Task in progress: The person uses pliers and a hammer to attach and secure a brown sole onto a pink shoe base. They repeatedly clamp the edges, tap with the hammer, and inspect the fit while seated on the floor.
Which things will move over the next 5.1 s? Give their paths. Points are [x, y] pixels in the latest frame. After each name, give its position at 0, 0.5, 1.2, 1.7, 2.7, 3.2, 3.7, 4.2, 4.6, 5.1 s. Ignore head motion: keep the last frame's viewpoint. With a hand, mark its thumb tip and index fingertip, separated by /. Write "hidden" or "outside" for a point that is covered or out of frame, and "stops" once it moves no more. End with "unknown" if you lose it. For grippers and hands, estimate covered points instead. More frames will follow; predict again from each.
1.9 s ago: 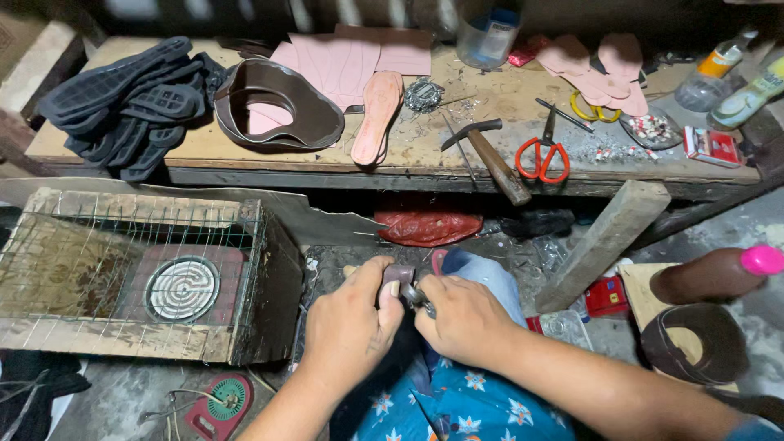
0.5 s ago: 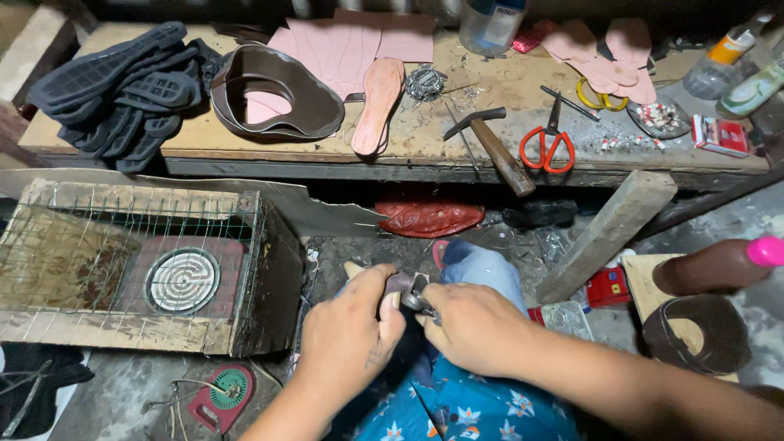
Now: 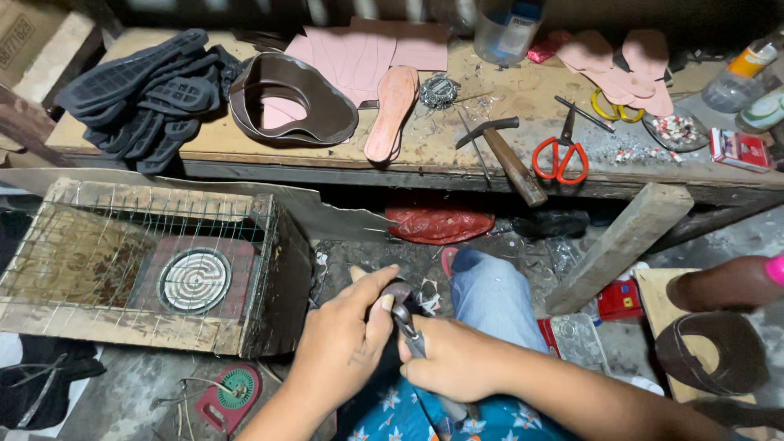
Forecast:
brown shoe with pink insole on a last: [399, 301] [391, 303] [392, 289] [389, 304] [393, 308] [379, 305] [383, 292] [375, 295] [372, 298] [385, 308]
gray-handled pliers: [414, 341] [416, 339] [409, 316] [408, 347] [404, 349] [402, 341] [399, 316] [385, 348] [420, 360] [407, 352]
left hand: [385, 300]/[393, 269] [382, 301]/[381, 277] [384, 287]/[387, 259] [376, 297]/[379, 276] [381, 310]/[387, 281] [371, 304]/[367, 281] [378, 291]/[370, 268] [362, 286]/[356, 270] [362, 297]/[353, 283] [377, 316]/[366, 294]
right hand: [412, 375]/[417, 360] [413, 360]/[405, 330] [400, 318]/[412, 304] [398, 372]/[391, 367] [403, 381]/[404, 365] [395, 365]/[393, 362] [389, 323]/[401, 306] [381, 362]/[367, 365] [404, 340]/[387, 357] [400, 367]/[398, 368]

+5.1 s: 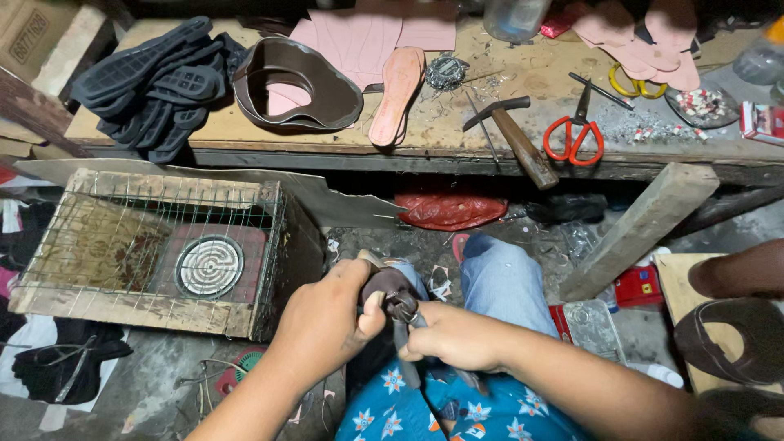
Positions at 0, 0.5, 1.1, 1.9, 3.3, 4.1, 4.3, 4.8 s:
brown shoe with pink insole on a last: [388, 292] [379, 272] [415, 269] [415, 265] [426, 284] stops
gray-handled pliers: [412, 336] [399, 299] [396, 298] [395, 295] [419, 310] [418, 312] [413, 306] [429, 339]
left hand: [380, 300]/[370, 278] [366, 278]/[361, 262] [374, 289]/[384, 271] [375, 290]/[377, 278] [395, 293]/[394, 275] [396, 294]/[393, 283] [399, 292]/[390, 282] [397, 294]/[388, 288]
right hand: [404, 350]/[403, 351] [390, 311]/[401, 304] [409, 325]/[413, 304] [409, 317]/[410, 303] [414, 324]/[420, 303] [410, 318]/[411, 302] [411, 313]/[416, 294] [408, 321]/[395, 330]

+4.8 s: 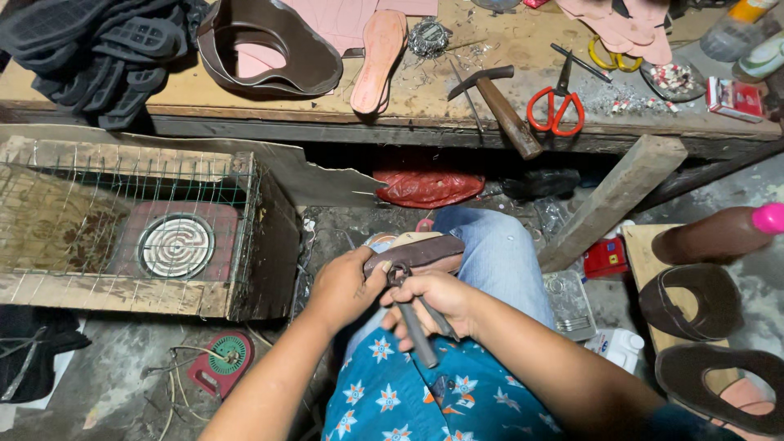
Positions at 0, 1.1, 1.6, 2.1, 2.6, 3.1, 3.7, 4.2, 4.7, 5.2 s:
brown shoe with pink insole on a last: [415, 255] [410, 264] [421, 282] [429, 276] [431, 284] [433, 287] [434, 289] [437, 285] [436, 284] [430, 276]
gray-handled pliers: [415, 312] [453, 321] [425, 101] [436, 105] stops
hammer with wooden handle: [502, 111] [502, 111] [502, 111] [494, 100] [511, 213] [512, 252] [495, 249] [506, 224] [504, 205] [548, 234]
left hand: [383, 269]/[372, 264] [386, 276]/[365, 266] [427, 239]/[420, 228] [419, 181]/[449, 205] [429, 189]/[452, 213] [433, 196]/[447, 215] [430, 188]/[451, 221] [430, 181]/[457, 218] [422, 183]/[452, 221] [430, 229]/[432, 214]
right hand: [396, 295]/[382, 305] [430, 311]/[423, 302] [420, 116]/[421, 82] [478, 121]/[505, 85] [507, 235]/[501, 235] [508, 272]/[503, 277] [490, 268]/[492, 272] [510, 231]/[509, 233] [490, 237]/[490, 244] [531, 252]/[530, 222]

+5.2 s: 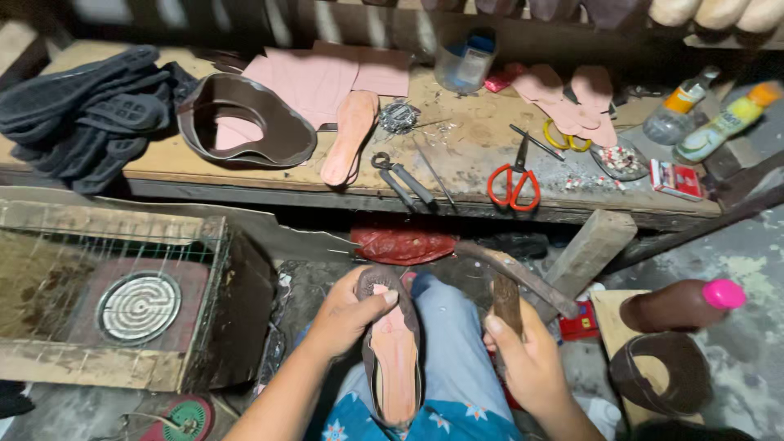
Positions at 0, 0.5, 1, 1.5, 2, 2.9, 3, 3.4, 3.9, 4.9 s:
brown shoe with pink insole on a last: [392, 347] [361, 321] [328, 325] [400, 310] [413, 334] [409, 333] [409, 332] [412, 328] [361, 346] [398, 314]
hammer with wooden handle: [507, 306] [429, 316] [411, 320] [527, 343] [493, 362] [551, 363] [488, 345] [464, 348] [497, 352] [524, 322]
left hand: [393, 298]/[397, 281] [370, 324]/[375, 288] [331, 332]/[328, 298] [420, 335]/[414, 295] [422, 344]/[422, 312] [423, 341]/[420, 304] [425, 341]/[423, 303] [423, 331]/[423, 300] [428, 347]/[428, 318] [405, 334]/[399, 289]
right hand: [493, 323]/[492, 291] [440, 336]/[432, 301] [427, 336]/[434, 285] [502, 351]/[511, 334] [480, 370]/[494, 362] [494, 360]/[501, 352] [478, 363]/[485, 359] [459, 369]/[473, 353] [499, 377]/[508, 344] [516, 342]/[520, 294]

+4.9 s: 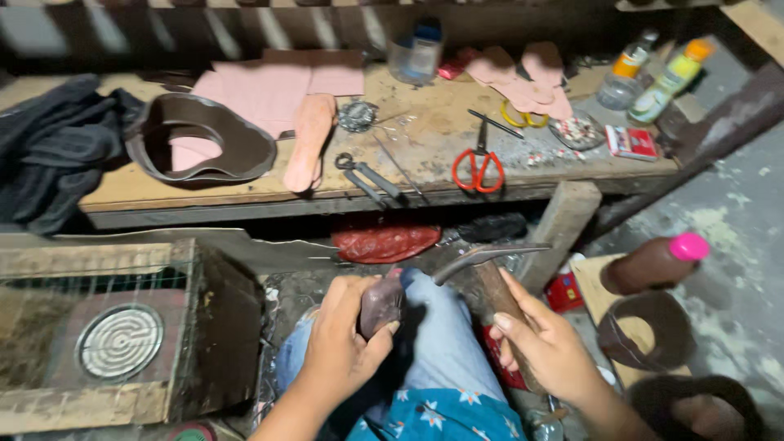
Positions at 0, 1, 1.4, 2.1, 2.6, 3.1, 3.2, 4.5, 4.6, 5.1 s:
brown shoe with pink insole on a last: [380, 311] [296, 343] [290, 335] [311, 316] [320, 312] [329, 355] [332, 342] [353, 378] [354, 378] [360, 378]
hammer with wooden handle: [502, 300] [437, 219] [469, 158] [473, 166] stops
left hand: [389, 329]/[377, 286] [278, 333]/[245, 314] [267, 321]/[239, 296] [304, 305]/[274, 272] [309, 333]/[279, 268] [299, 324]/[333, 313] [301, 313]/[318, 287] [328, 393]/[341, 323] [330, 391]/[351, 322] [349, 367]/[362, 336]
right hand: [500, 321]/[499, 274] [449, 241]/[445, 201] [478, 166]/[475, 140] [346, 296]/[348, 294] [329, 338]/[319, 289] [356, 338]/[333, 320] [373, 324]/[349, 293] [383, 322]/[370, 324] [386, 323]/[375, 321] [384, 307]/[372, 312]

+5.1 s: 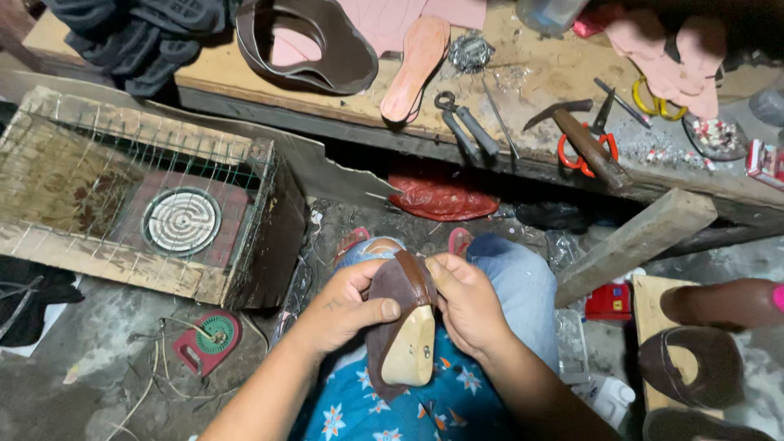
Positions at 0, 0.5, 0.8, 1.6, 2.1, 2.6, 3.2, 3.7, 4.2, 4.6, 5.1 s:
brown shoe with pink insole on a last: [401, 323] [413, 306] [392, 307] [395, 311] [394, 308] [392, 309] [398, 311] [410, 275] [429, 284] [435, 283] [434, 279]
gray-handled pliers: [464, 124] [464, 124] [464, 124] [464, 124] [464, 124] [464, 124] [464, 124] [464, 124] [464, 124] [466, 116] [538, 136]
left hand: [400, 310]/[416, 285] [393, 275]/[371, 239] [394, 272]/[389, 215] [374, 251]/[370, 242] [380, 240]/[381, 231] [373, 233]/[376, 238] [406, 280]/[388, 227] [389, 268]/[366, 236] [389, 306]/[387, 271] stops
right hand: [438, 264]/[423, 265] [443, 250]/[417, 244] [402, 253]/[382, 249] [399, 242]/[397, 230] [398, 231]/[396, 229] [394, 231]/[400, 235] [401, 244]/[400, 237] [430, 282]/[418, 242] [433, 206]/[442, 170] [472, 134]/[480, 109] [543, 198]/[540, 166]

